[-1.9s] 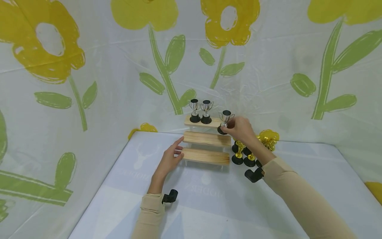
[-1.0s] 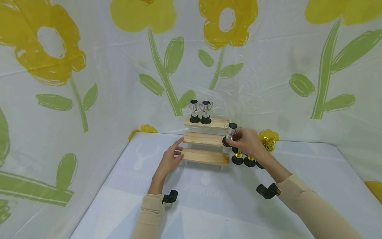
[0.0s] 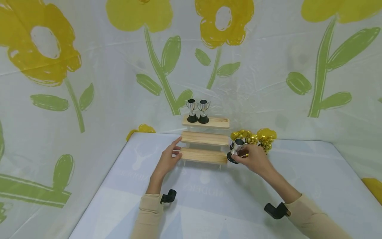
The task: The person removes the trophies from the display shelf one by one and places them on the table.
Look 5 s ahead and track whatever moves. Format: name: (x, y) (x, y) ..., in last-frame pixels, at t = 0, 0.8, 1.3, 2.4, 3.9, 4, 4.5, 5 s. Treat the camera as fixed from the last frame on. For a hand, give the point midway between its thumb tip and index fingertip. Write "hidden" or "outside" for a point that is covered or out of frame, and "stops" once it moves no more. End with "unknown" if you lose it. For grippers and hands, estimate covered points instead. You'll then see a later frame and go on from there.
small silver trophy cup with black base: (236, 151) (237, 163) (236, 162) (237, 162) hidden hidden (233, 165) (233, 165)
right hand: (234, 157) (235, 167) (234, 168) (236, 170) (216, 162) (213, 160) (209, 144) (208, 130)

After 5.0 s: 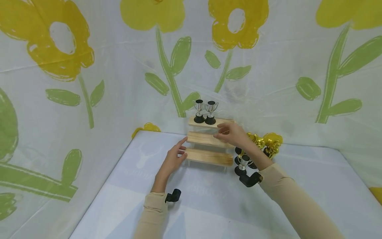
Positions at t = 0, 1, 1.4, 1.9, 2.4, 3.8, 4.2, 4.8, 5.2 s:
small silver trophy cup with black base: (211, 112) (211, 112) (211, 112) (211, 113) (211, 113) (220, 140) (230, 155) (245, 166) (256, 171)
right hand: (215, 132) (210, 114) (208, 117) (209, 117) (209, 118) (218, 146) (228, 161) (241, 171) (252, 177)

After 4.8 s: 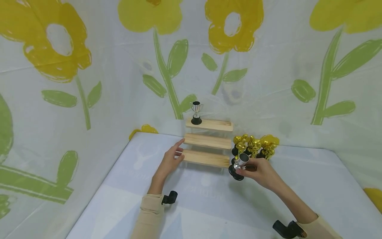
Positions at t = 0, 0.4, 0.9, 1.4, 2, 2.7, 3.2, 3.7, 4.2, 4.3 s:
small silver trophy cup with black base: (241, 167) (252, 172) (255, 172) (254, 171) (254, 171) (250, 171) stops
right hand: (237, 172) (249, 178) (252, 177) (251, 178) (253, 181) (239, 180) (234, 179) (226, 171) (217, 153) (215, 147)

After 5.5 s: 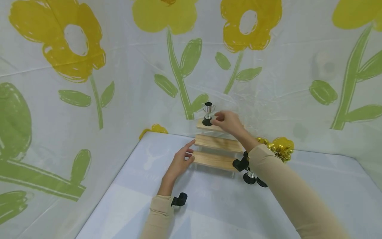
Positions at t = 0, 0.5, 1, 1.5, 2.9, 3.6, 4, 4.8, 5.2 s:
small silver trophy cup with black base: (208, 114) (208, 114) (208, 114) (208, 115) (213, 124) (219, 130) (221, 134) (227, 151) (233, 164)
right hand: (212, 118) (206, 118) (205, 119) (206, 120) (210, 129) (216, 135) (218, 140) (225, 158) (231, 171)

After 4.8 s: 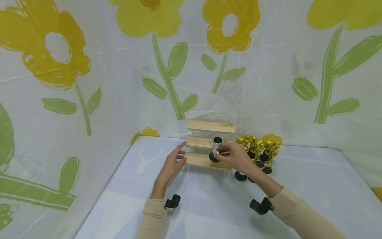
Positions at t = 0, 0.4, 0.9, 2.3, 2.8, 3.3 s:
small silver trophy cup with black base: (216, 149) (223, 162) (239, 174) (270, 174) stops
right hand: (214, 156) (221, 168) (236, 180) (268, 179) stops

